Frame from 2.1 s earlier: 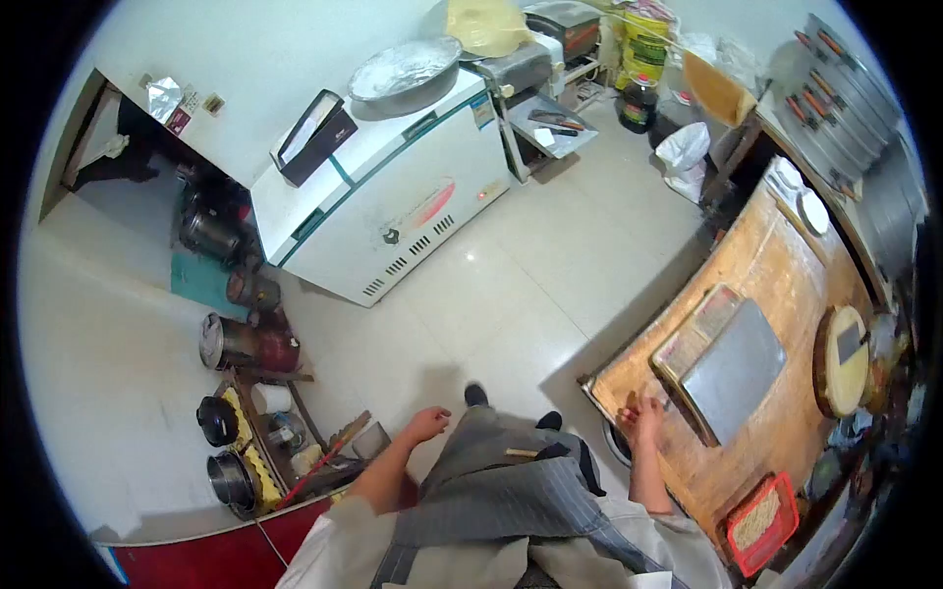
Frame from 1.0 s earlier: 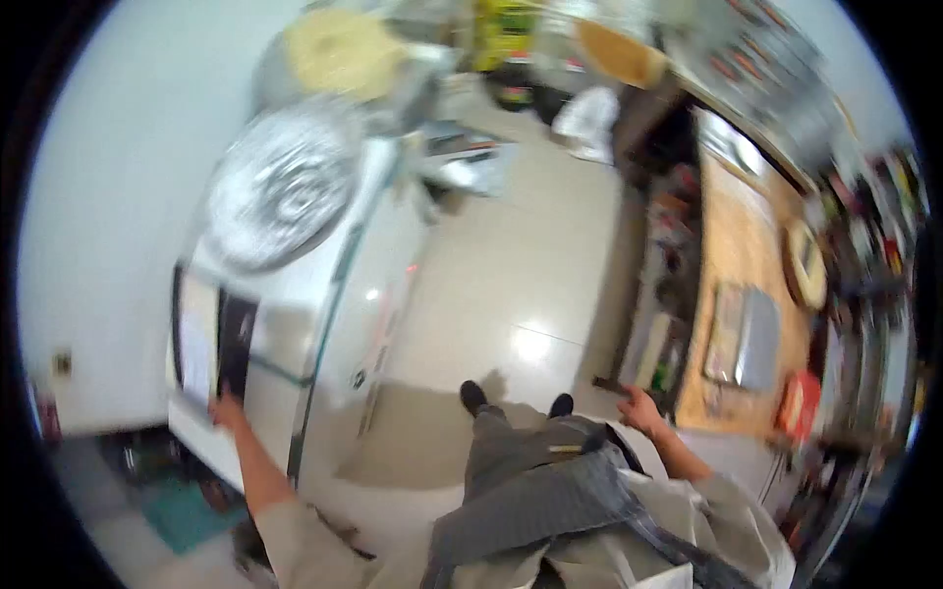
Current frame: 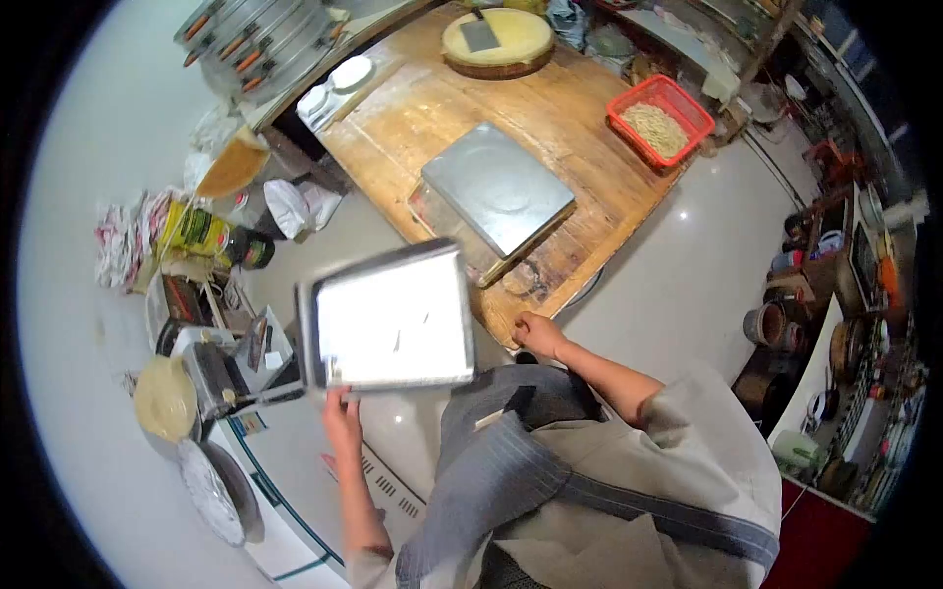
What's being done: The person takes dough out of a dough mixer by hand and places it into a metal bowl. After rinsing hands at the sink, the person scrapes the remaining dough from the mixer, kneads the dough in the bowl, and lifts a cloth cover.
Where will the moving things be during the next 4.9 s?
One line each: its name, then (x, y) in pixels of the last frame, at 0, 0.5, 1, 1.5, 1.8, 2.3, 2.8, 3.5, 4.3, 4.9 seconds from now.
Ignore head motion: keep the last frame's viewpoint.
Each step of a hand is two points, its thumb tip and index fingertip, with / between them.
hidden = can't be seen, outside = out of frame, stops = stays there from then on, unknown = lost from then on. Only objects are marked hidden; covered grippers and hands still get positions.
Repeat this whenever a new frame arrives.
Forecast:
black box with papers: (389, 318) (500, 177) (506, 186) (508, 181) (495, 208) (451, 309) (419, 313) (275, 379) (268, 373) (268, 373)
kitchen scale with steel platform: (491, 199) (491, 199) (491, 199) (481, 207) (478, 242) (466, 349) (459, 353) (337, 395) (321, 340) (321, 340)
left hand: (354, 401)/(348, 391) (427, 181)/(429, 170) (412, 189)/(419, 173) (423, 193)/(438, 184) (419, 240)/(423, 230) (420, 414)/(402, 398) (421, 422)/(422, 414) (349, 450)/(351, 452) (468, 381)/(474, 380) (489, 121)/(486, 123)
right hand: (515, 334)/(520, 325) (508, 301)/(521, 287) (494, 263)/(508, 256) (497, 260)/(507, 255) (523, 281)/(523, 271) (558, 320)/(547, 312) (531, 307)/(517, 299) (339, 344)/(338, 339) (551, 166)/(568, 191) (614, 93)/(609, 93)

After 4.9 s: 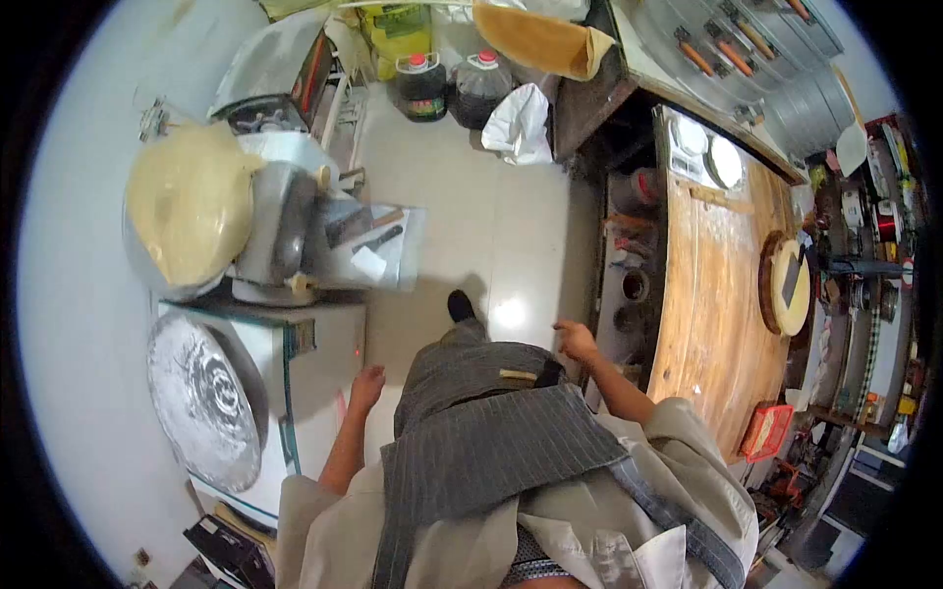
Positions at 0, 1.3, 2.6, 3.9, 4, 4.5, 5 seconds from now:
metal dough mixer lid: (270, 62) (269, 47) (209, 7) (199, 30) stops
lump of dough: hidden hidden (240, 6) (238, 25) (245, 39) (267, 77) (271, 63)
left hand: (382, 378)/(380, 368) (295, 74)/(286, 70) (173, 41)/(171, 39) (242, 47)/(237, 46) (260, 50)/(254, 50) (312, 53)/(298, 56) (300, 60)/(281, 66)
right hand: (561, 339)/(556, 329) (500, 91)/(501, 97) (373, 28)/(377, 33) outside stops

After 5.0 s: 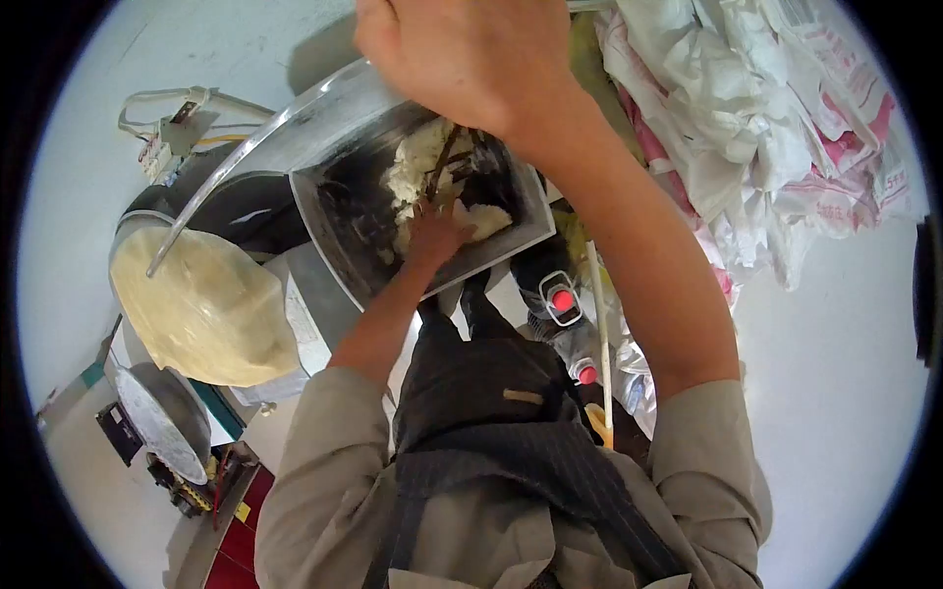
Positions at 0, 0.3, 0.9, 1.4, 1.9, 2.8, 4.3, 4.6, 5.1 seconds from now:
metal dough mixer lid: (317, 118) (325, 121) (329, 128) (330, 144) (328, 143) (327, 137) (346, 143) (349, 141) (339, 127)
lump of dough: (435, 188) (445, 202) (432, 222) (428, 228) (428, 228) (405, 167) (425, 186) (423, 187) (436, 198)
left hand: (468, 229)/(447, 191) (439, 220)/(410, 196) (516, 230)/(493, 181) (475, 260)/(462, 204) (425, 258)/(433, 221) (435, 224)/(425, 170) (392, 211)/(392, 202) (467, 203)/(467, 184) (500, 185)/(494, 157)
right hand: (376, 4)/(409, 21) (388, 9)/(424, 28) (386, 19)/(421, 32) (400, 39)/(435, 51) (399, 28)/(438, 34) (393, 30)/(434, 40) (406, 42)/(441, 46) (413, 53)/(449, 60) (397, 34)/(437, 50)

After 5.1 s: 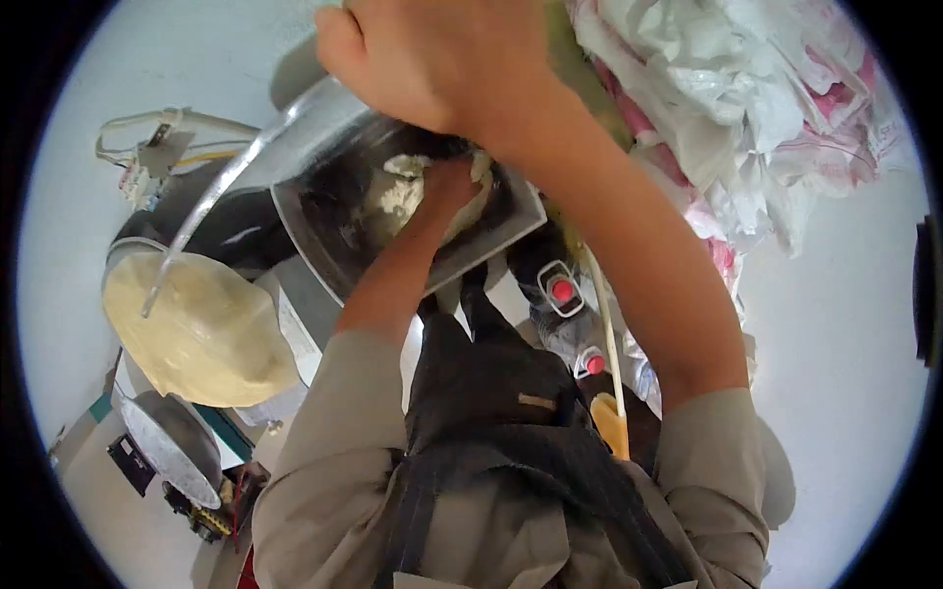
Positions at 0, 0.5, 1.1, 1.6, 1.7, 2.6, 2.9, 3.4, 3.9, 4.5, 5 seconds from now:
metal dough mixer lid: (302, 125) (293, 126) (281, 119) (241, 145) (238, 151) (249, 199) (232, 266) (227, 336) (201, 335) (215, 406) (289, 461)
lump of dough: (420, 196) (413, 201) (398, 186) (391, 170) (394, 171) (368, 273) (368, 273) (368, 273) (368, 273) (368, 273) hidden
left hand: (485, 177)/(476, 148) (375, 190)/(355, 174) (407, 187)/(371, 148) (388, 197)/(374, 164) (379, 203)/(371, 172) (343, 342)/(346, 331) (354, 365)/(356, 355) (369, 365)/(373, 355) (367, 381)/(370, 372) (358, 412)/(359, 402) (394, 448)/(394, 441)
right hand: (342, 17)/(389, 30) outside/(382, 11) outside outside outside (284, 12)/(388, 13) (314, 56)/(386, 48) (369, 127)/(405, 110) (360, 136)/(393, 107) (405, 224)/(388, 172) (487, 309)/(463, 295)

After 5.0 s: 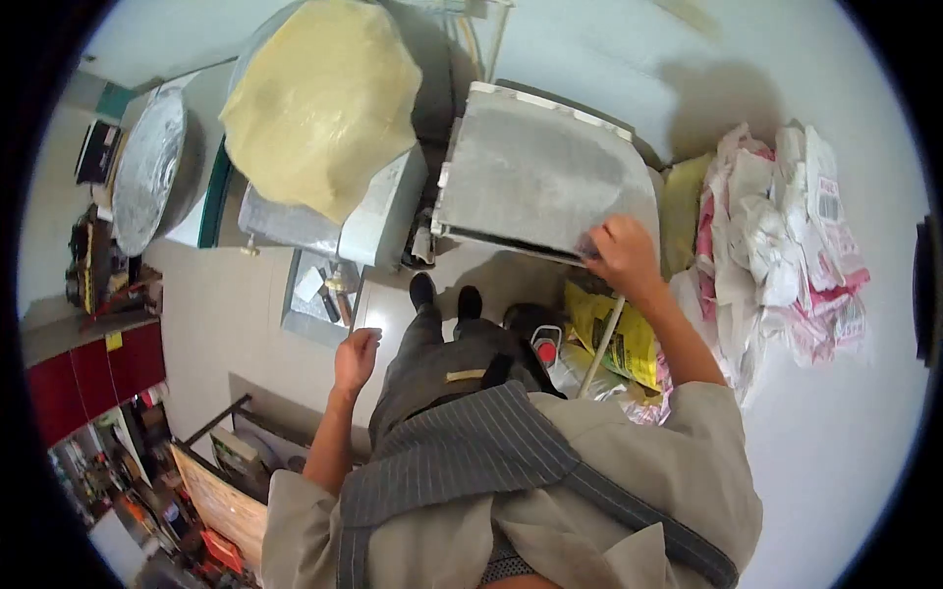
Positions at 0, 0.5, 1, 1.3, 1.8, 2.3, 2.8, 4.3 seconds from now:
metal dough mixer lid: (542, 174) (467, 219) (407, 264) hidden hidden hidden hidden hidden
left hand: (374, 338)/(377, 334) (335, 405)/(338, 399) (263, 458)/(263, 452) (227, 463)/(230, 460) (177, 438)/(181, 436) (156, 432)/(155, 426) (147, 451)/(148, 447) (220, 544)/(222, 544)
right hand: (592, 261)/(598, 237) (536, 269)/(540, 261) (371, 349)/(381, 343) (277, 364)/(289, 360) (196, 305)/(196, 300) (132, 348)/(134, 345) (133, 347)/(134, 345) (175, 522)/(174, 519)

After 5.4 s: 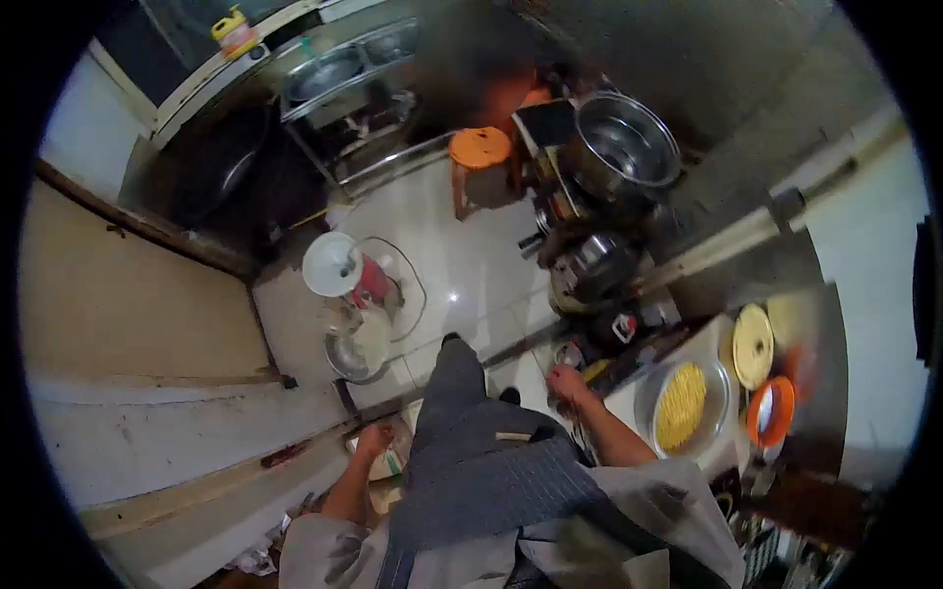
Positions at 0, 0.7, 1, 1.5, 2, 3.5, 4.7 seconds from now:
large steel pot: (623, 144) (623, 144) (623, 144) (622, 145) (603, 115) (627, 131) (629, 142)
left hand: (393, 435)/(390, 430) (352, 218)/(354, 220) (364, 213)/(364, 216) (391, 144)/(390, 151) (399, 137)/(397, 144) (462, 100)/(465, 102) (319, 59)/(319, 67)
right hand: (550, 377)/(553, 381) (524, 238)/(528, 239) (527, 172)/(530, 189) (608, 170)/(599, 176) (598, 135)/(601, 141) (605, 155)/(604, 155) (584, 178)/(576, 188)

